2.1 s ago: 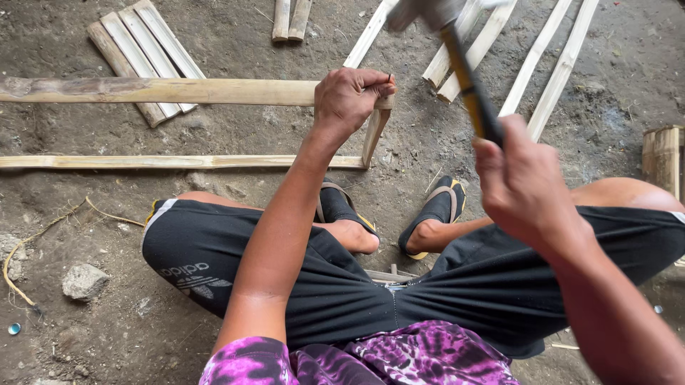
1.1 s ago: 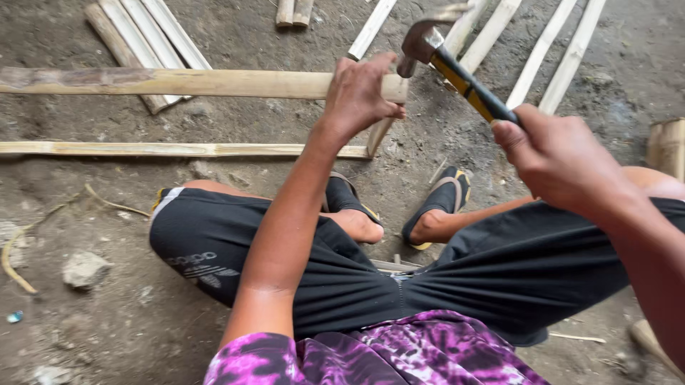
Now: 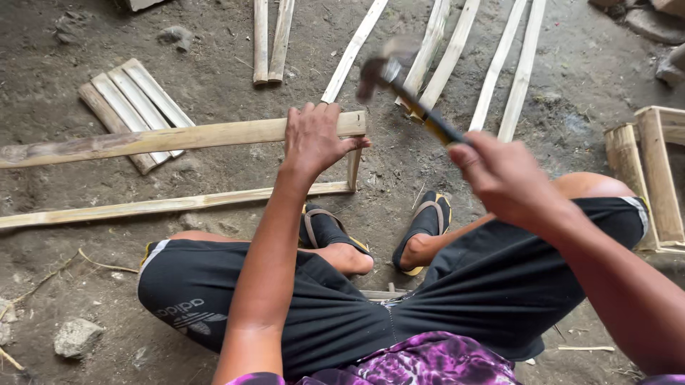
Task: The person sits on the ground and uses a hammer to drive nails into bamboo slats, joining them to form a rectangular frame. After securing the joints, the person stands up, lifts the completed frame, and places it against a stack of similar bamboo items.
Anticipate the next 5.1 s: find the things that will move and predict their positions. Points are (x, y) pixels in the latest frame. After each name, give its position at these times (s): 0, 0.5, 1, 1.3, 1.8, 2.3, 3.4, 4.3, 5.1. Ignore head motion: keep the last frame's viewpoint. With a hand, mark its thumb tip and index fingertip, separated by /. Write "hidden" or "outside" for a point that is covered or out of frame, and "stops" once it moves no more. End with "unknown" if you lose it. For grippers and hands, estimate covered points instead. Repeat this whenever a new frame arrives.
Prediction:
claw hammer with black and yellow handle: (422, 111) (445, 72) (483, 75) (417, 110) (414, 109) (315, 120) (496, 91) (457, 76) (327, 103)
rectangular bamboo slat frame: (187, 137) (187, 137) (195, 136) (196, 137) (210, 136) (187, 147) (367, 133) (370, 109) (400, 105)
left hand: (373, 152)/(335, 126) (373, 149)/(334, 125) (374, 149)/(335, 123) (374, 150)/(335, 125) (347, 154)/(325, 112) (283, 158)/(261, 116) (320, 163)/(312, 127) (306, 141)/(295, 113) (223, 131)/(225, 138)
right hand: (466, 151)/(473, 165) (482, 124)/(482, 148) (488, 125)/(480, 146) (447, 139)/(457, 157) (411, 149)/(429, 156) (330, 149)/(332, 131) (492, 122)/(504, 110) (442, 101)/(442, 84) (326, 125)/(326, 111)

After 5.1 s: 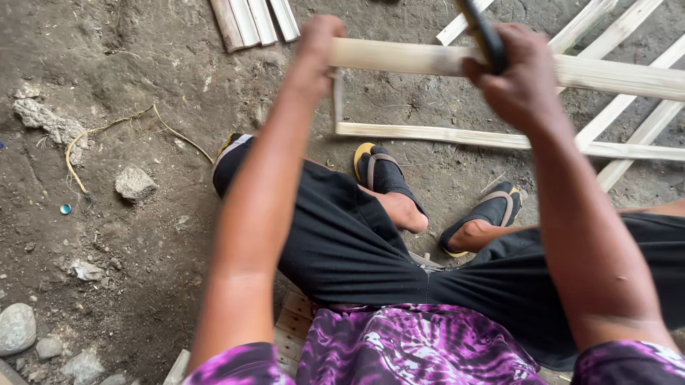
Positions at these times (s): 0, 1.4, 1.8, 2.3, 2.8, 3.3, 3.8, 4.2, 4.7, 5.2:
claw hammer with black and yellow handle: (484, 37) (497, 42) (504, 27) (503, 12) (502, 4) outside (493, 4) (495, 9) (498, 17) (571, 42)
rectangular bamboo slat frame: (567, 71) (619, 78) (591, 73) (585, 53) (588, 30) (597, 27) (643, 56) (678, 68) (676, 72) (666, 69)
white plastic nail container: hidden hidden (269, 173) (306, 91) (344, 81) stops
small metal nail: hidden hidden hidden hidden hidden (350, 64) (378, 54) (413, 42) (490, 15) (486, 21)
left hand: (341, 33)/(339, 42) (451, 40)/(465, 46) (257, 97)/(243, 111) (334, 137)/(335, 129) (349, 99)/(346, 95) (355, 86)/(351, 87) (355, 53)/(352, 55) outside (466, 34)/(463, 26) (463, 37)/(469, 30)
right hand: (469, 65)/(475, 47) (474, 60)/(479, 52) (483, 51)/(487, 45) (483, 37)/(487, 31) (479, 31)/(483, 33) (476, 30)/(484, 27) (476, 33)/(478, 35) (474, 39)/(481, 36) (474, 43)/(486, 42) (582, 99)/(571, 92)

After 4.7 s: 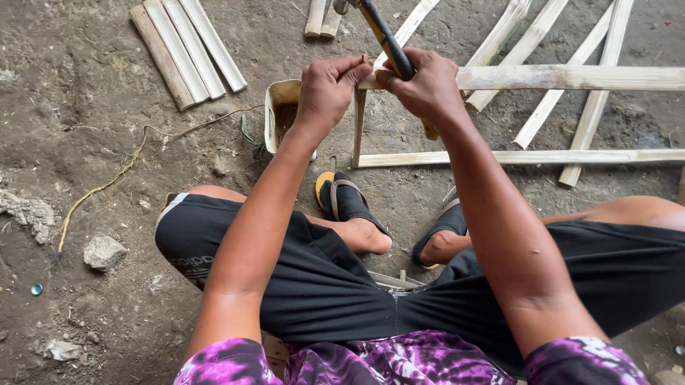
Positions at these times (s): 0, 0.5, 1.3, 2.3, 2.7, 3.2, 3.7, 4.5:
claw hammer with black and yellow handle: (392, 51) (431, 74) (452, 77) (435, 75) (428, 71) (431, 73) (428, 78) (422, 98)
rectangular bamboo slat frame: (551, 77) (541, 76) (532, 80) (532, 82) (522, 87) (514, 88) (511, 90) (522, 82)
small metal nail: (365, 59) (359, 64) (361, 74) (354, 83) stops
left hand: (369, 69)/(367, 62) (367, 72)/(371, 66) (367, 73)/(371, 68) (393, 103)/(371, 66) (390, 115)/(364, 69) (386, 114)/(362, 70) (395, 114)/(360, 70) (386, 84)/(375, 86)
right hand: (377, 77)/(389, 73) (450, 122)/(448, 114) (460, 113)/(463, 132) (420, 116)/(446, 101) (407, 107)/(425, 88) (411, 109)/(425, 84) (410, 111)/(422, 86) (437, 144)/(448, 159)

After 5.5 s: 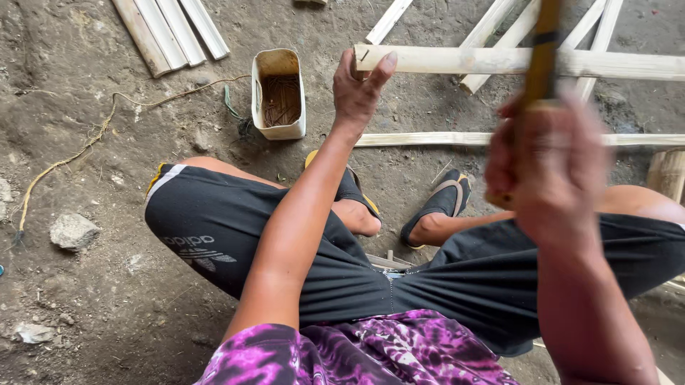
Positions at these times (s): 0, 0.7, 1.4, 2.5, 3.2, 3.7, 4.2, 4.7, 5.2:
claw hammer with black and yellow handle: (542, 64) (416, 94) (587, 127) (460, 65) (401, 72) (406, 76) (404, 76) (421, 95) (419, 111)
rectangular bamboo slat frame: (573, 63) (534, 64) (535, 66) (535, 70) (509, 65) (509, 65) (509, 65) (522, 79) (523, 92)
left hand: (395, 64)/(380, 67) (398, 65)/(381, 64) (400, 70)/(383, 63) (405, 67)/(387, 62) (272, 81)/(274, 78) (290, 109)/(291, 108) (286, 81)/(289, 88) (366, 82)/(376, 93) (365, 78)/(377, 88)
right hand: (521, 133)/(494, 141) (442, 142)/(444, 155) (544, 137)/(506, 149) (473, 115)/(468, 137) (412, 105)/(423, 126) (412, 115)/(415, 131) (413, 115)/(423, 137) (424, 131)/(431, 149) (432, 143)/(443, 153)

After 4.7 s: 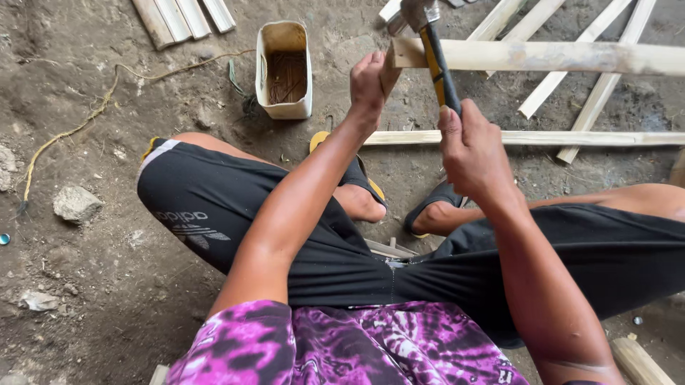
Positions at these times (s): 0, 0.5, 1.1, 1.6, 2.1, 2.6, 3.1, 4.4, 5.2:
claw hammer with black and yellow handle: (439, 68) (437, 85) (437, 77) (439, 74) (441, 82) (493, 54) (472, 71) (462, 77) (634, 139)
rectangular bamboo slat frame: (551, 57) (551, 72) (556, 59) (565, 59) (570, 62) (584, 68) (591, 73) (588, 71) (574, 65)
small metal nail: hidden hidden (386, 17) (396, 24) (394, 26) (404, 37) (402, 44) (394, 51) (394, 51)
left hand: (380, 56)/(390, 68) (380, 52)/(392, 64) (376, 11)/(381, 13) (406, 31)/(400, 25) (402, 34)/(401, 31) (406, 50)/(408, 35) (406, 51)/(408, 42) (405, 77)/(405, 61) (402, 74)/(404, 55)
right hand: (440, 109)/(446, 129) (448, 122)/(458, 134) (443, 119)/(452, 132) (441, 115)/(445, 137) (442, 118)/(437, 140) (506, 118)/(502, 123) (496, 108)/(503, 134) (504, 107)/(505, 123) (590, 96)/(554, 114)

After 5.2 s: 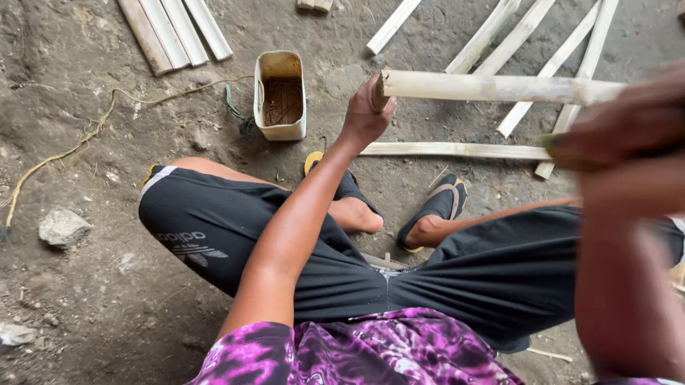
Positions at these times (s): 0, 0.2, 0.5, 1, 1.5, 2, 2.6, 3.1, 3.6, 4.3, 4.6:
claw hammer with black and yellow handle: (599, 144) (470, 87) (542, 103) (449, 97) (457, 171) (428, 167) stops
rectangular bamboo slat frame: (541, 90) (554, 88) (525, 89) (544, 94) (532, 82) (548, 81) (536, 82) (478, 72) (363, 63) (313, 66) (293, 73)
white plastic nail container: (280, 95) (280, 95) (280, 95) (280, 95) (280, 95) (280, 95) (350, 62) (333, 83) stops
left hand: (390, 100)/(391, 83) (386, 99)/(388, 83) (386, 101)/(387, 87) (388, 103)/(390, 85) (393, 80)/(399, 61) (349, 72)/(353, 68) (350, 83)/(346, 72) (330, 21)/(303, 53) (293, 73)/(300, 45) (282, 90)/(282, 54) (288, 89)/(286, 62)
right hand: (559, 112)/(530, 129) (504, 124)/(496, 147) (531, 108)/(506, 130) (468, 132)/(478, 151) (480, 184)/(493, 175) (449, 113)/(459, 66) (440, 107)/(443, 74) (340, 76)/(337, 37) (428, 71)/(416, 57) (341, 85)/(336, 62) (303, 94)/(290, 48)

